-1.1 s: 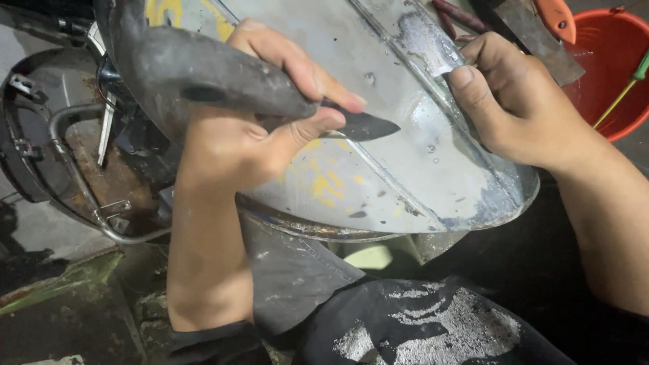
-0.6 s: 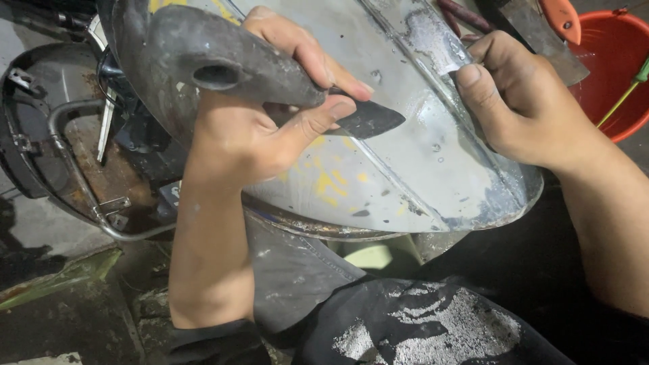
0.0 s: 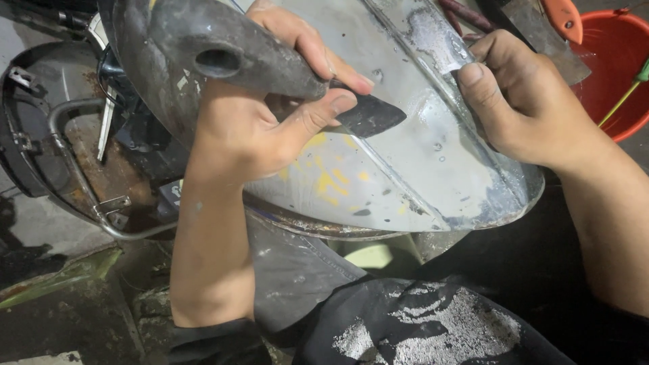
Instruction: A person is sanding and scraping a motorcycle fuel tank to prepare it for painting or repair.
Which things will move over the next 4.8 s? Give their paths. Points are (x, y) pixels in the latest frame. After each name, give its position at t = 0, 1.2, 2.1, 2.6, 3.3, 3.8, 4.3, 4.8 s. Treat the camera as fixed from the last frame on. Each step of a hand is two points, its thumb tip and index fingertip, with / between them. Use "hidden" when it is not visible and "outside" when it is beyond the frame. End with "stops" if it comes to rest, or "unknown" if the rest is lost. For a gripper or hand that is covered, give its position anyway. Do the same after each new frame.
left hand: (352, 92)/(319, 66) (376, 141)/(360, 120) (418, 189)/(401, 200) (435, 188)/(419, 205) (417, 186)/(413, 194) (404, 171)/(401, 159) (413, 167)/(371, 89) (462, 217)/(463, 202)

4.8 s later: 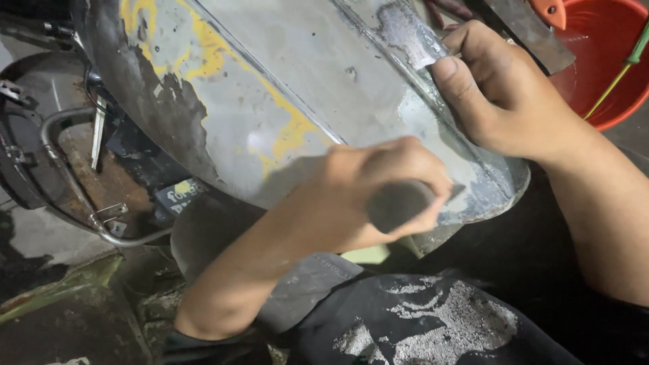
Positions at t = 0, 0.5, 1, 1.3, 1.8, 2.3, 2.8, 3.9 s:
left hand: (442, 215)/(440, 201) (432, 203)/(433, 207) (436, 212)/(437, 186) (420, 180)/(410, 150) (474, 211)/(472, 183) (481, 227)/(482, 192) (442, 150)/(427, 130) (402, 118)/(368, 97)
right hand: (440, 66)/(446, 68) (441, 68)/(446, 74) (440, 69)/(444, 74) (453, 69)/(462, 95) (470, 96)/(493, 131) (481, 80)/(494, 120) stops

